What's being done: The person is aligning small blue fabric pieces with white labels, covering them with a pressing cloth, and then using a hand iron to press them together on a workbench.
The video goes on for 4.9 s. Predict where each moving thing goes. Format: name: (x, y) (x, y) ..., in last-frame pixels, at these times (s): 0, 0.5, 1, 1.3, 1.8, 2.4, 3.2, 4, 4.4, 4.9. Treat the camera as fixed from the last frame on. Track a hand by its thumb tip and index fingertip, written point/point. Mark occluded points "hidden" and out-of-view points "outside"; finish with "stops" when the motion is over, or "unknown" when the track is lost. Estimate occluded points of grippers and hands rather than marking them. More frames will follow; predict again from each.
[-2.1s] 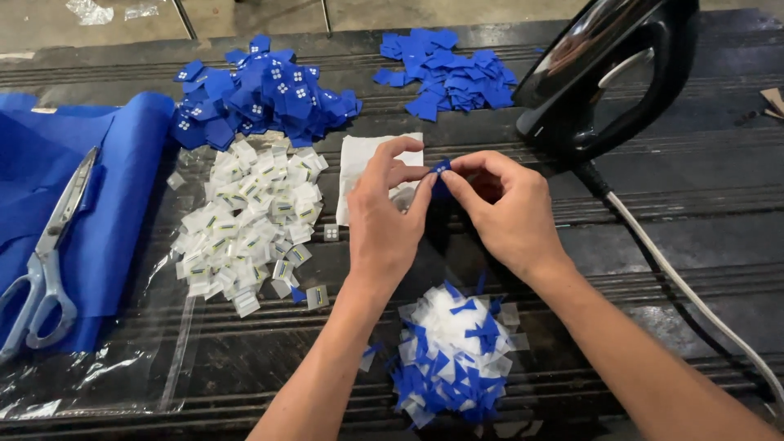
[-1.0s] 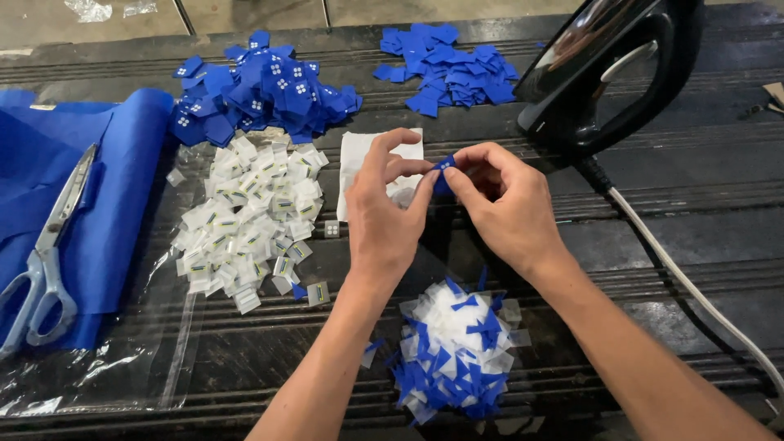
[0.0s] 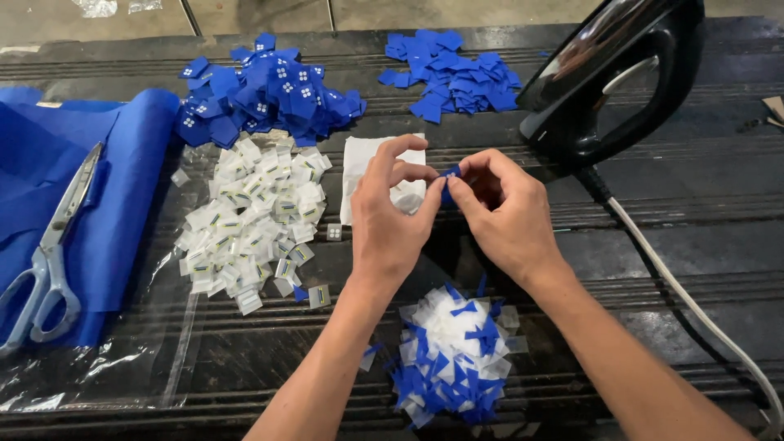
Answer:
blue fabric piece with white logo: (450, 183) (449, 179) (450, 182) (442, 173) (445, 177) (447, 176) (449, 181) (431, 164) hidden hidden
left hand: (442, 181)/(427, 141) (443, 179)/(428, 140) (444, 179)/(429, 140) (431, 173)/(411, 139) (429, 173)/(408, 141) (435, 177)/(413, 143) (436, 177)/(416, 145) (425, 172)/(422, 160) (323, 108)/(325, 102) (310, 116)/(303, 107)
right hand: (454, 179)/(456, 177) (455, 176)/(455, 173) (457, 172)/(454, 174) (450, 174)/(453, 169) (472, 176)/(452, 172) (448, 175)/(451, 174) (479, 155)/(453, 172) (447, 180)/(443, 164) (454, 181)/(443, 165) (453, 183)/(442, 170)

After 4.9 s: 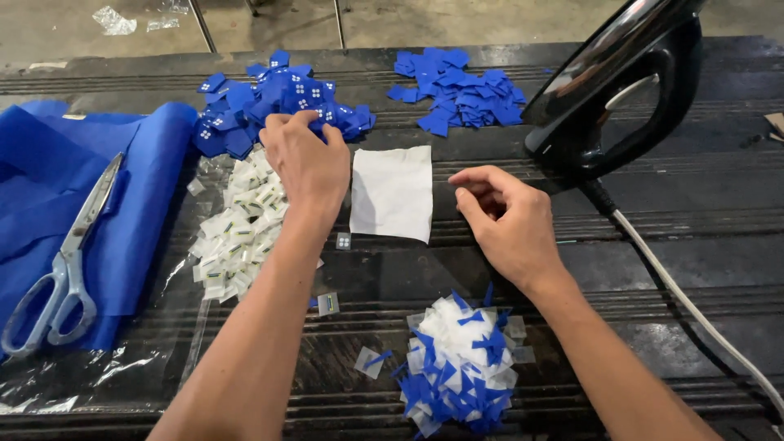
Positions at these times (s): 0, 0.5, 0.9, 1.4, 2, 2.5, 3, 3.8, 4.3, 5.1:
small blue fabric pentagon: (435, 121) (435, 121) (435, 121) (443, 140) (462, 201) (457, 198) (457, 203) (454, 199) stops
left hand: (323, 129)/(316, 121) (308, 128)/(306, 110) (386, 171)/(398, 145) (415, 190)/(412, 165) (420, 188)/(411, 162) (433, 207)/(446, 202) (436, 207)/(453, 209) (432, 206)/(454, 205) (434, 204)/(451, 207) (355, 250)/(337, 224)
right hand: (462, 193)/(450, 181) (463, 193)/(451, 180) (442, 187)/(442, 166) (437, 171)/(445, 147) (493, 196)/(471, 189) (486, 190)/(463, 184) (447, 181)/(452, 178) (437, 288)/(470, 289) (453, 207)/(456, 187) (456, 202)/(457, 185)

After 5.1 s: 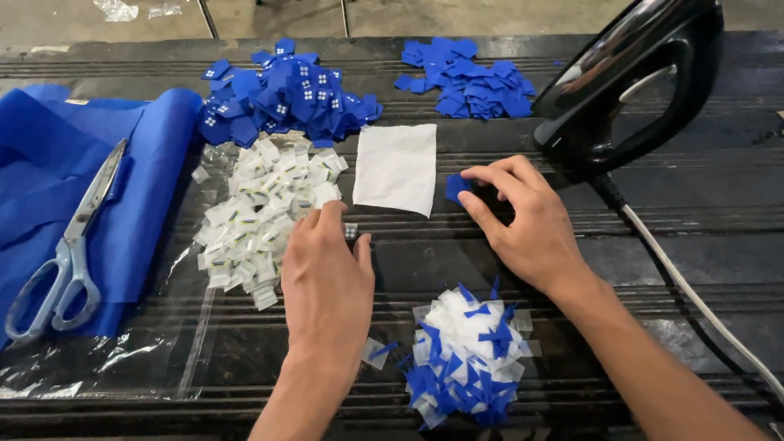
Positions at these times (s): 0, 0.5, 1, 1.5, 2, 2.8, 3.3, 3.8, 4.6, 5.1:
small translucent logo label: (350, 230) (353, 228) (358, 225) (361, 221) (363, 221) (366, 221) (369, 222) (438, 204) (485, 193) (486, 184)
left hand: (361, 241)/(342, 214) (355, 233)/(345, 210) (356, 237)/(348, 205) (366, 230)/(349, 202) (360, 233)/(352, 203) (369, 230)/(353, 190) (366, 234)/(359, 187) (435, 215)/(419, 174) (482, 194)/(448, 160) (479, 187)/(448, 149)
right hand: (464, 193)/(464, 177) (465, 195)/(463, 179) (467, 195)/(465, 180) (466, 195)/(464, 179) (465, 196)/(465, 181) (465, 196)/(467, 177) (467, 196)/(467, 179) (461, 199)/(457, 181) (479, 199)/(488, 200) (479, 188)/(491, 187)

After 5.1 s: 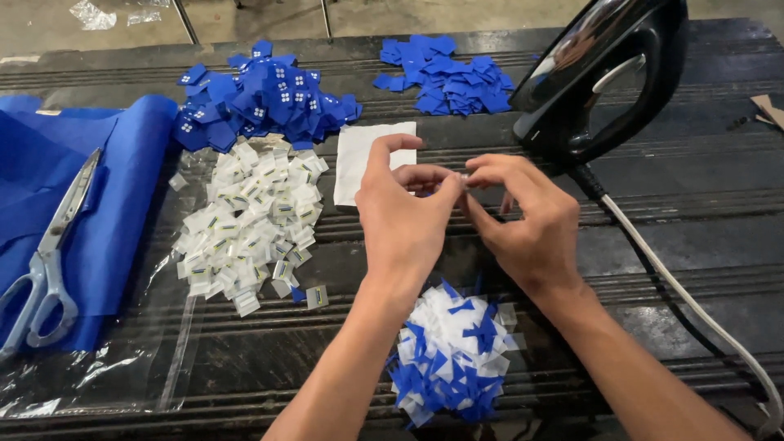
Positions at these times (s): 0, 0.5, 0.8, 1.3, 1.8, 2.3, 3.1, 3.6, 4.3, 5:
small translucent logo label: (463, 179) (452, 182) (464, 171) (437, 178) (438, 175) (436, 175) (438, 179) stops
left hand: (456, 182)/(424, 145) (432, 178)/(424, 149) (434, 188)/(436, 187) (436, 190)/(436, 191) (434, 190)/(437, 190) (435, 190)/(438, 188) (434, 193)/(437, 190) (437, 194)/(437, 190) (431, 195)/(437, 192) (377, 182)/(390, 158)
right hand: (457, 183)/(467, 182) (451, 189)/(455, 180) (466, 179)/(467, 168) (446, 176)/(441, 174) (450, 180)/(443, 163) (446, 178)/(441, 160) (445, 181)/(442, 160) (449, 181)/(444, 163) (460, 159)/(453, 151) (466, 146)/(453, 145)

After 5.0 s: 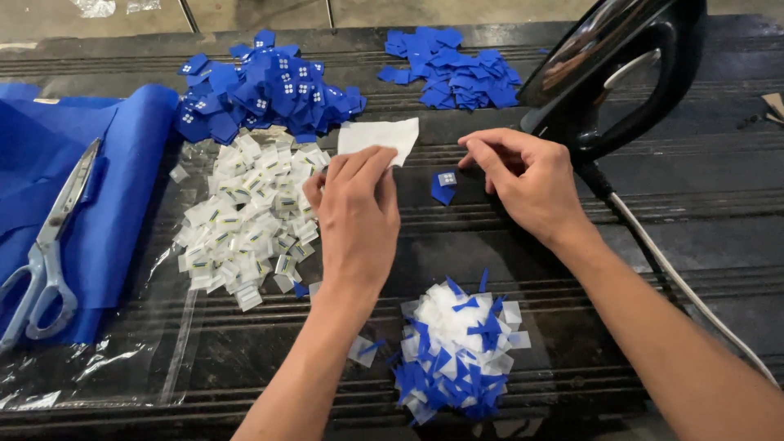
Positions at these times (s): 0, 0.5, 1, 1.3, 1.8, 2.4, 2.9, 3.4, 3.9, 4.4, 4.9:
white pressing cloth: (374, 153) (439, 153) (452, 177) (451, 184) (452, 189) (455, 196) stops
black hand iron: (614, 76) (614, 76) (614, 76) (614, 76) (614, 76) (614, 76) (614, 76) (614, 76) (606, 53) (592, 191) (584, 204)
left hand: (382, 177)/(396, 153) (454, 194)/(444, 151) (412, 159)/(399, 140) (415, 161)/(398, 143) (418, 167)/(397, 144) (439, 186)/(434, 176) (438, 188)/(434, 175) (436, 188)/(436, 177) (435, 189)/(435, 177) (436, 195)/(434, 173) (436, 197)/(430, 174)
right hand: (475, 142)/(460, 141) (494, 127)/(466, 127) (474, 166)/(479, 146) (473, 174)/(480, 157) (478, 169)/(484, 160) (464, 182)/(468, 172) (486, 158)/(479, 151) (632, 75)/(680, 95) (660, 18)/(664, 48) (544, 125)/(588, 151) (536, 151)/(589, 159)

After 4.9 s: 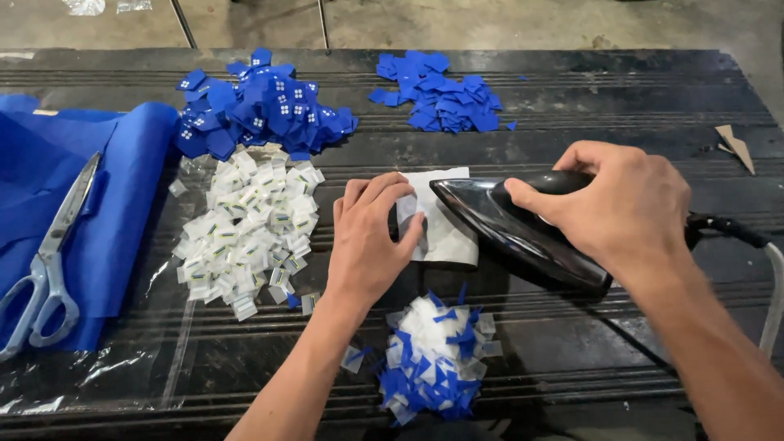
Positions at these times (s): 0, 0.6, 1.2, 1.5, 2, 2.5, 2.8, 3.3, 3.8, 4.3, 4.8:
black hand iron: (551, 228) (550, 227) (550, 229) (547, 230) (550, 225) (561, 190) (570, 105) (576, 91) (585, 90) stops
left hand: (419, 218)/(415, 197) (420, 216)/(414, 194) (420, 217)/(413, 194) (420, 216)/(414, 194) (419, 215)/(413, 194) (419, 216)/(414, 195) (419, 217)/(410, 196) (418, 216)/(412, 194) (456, 254)/(439, 187) (437, 251)/(440, 192) (442, 257)/(442, 196)
right hand: (508, 182)/(555, 189) (501, 182)/(548, 182) (498, 180)/(552, 194) (494, 183)/(548, 193) (494, 177)/(549, 190) (533, 131)/(580, 148) (620, 46)/(635, 96) (633, 89)/(619, 117) (571, 174)/(593, 181) (490, 196)/(496, 189) (489, 197)/(493, 191)

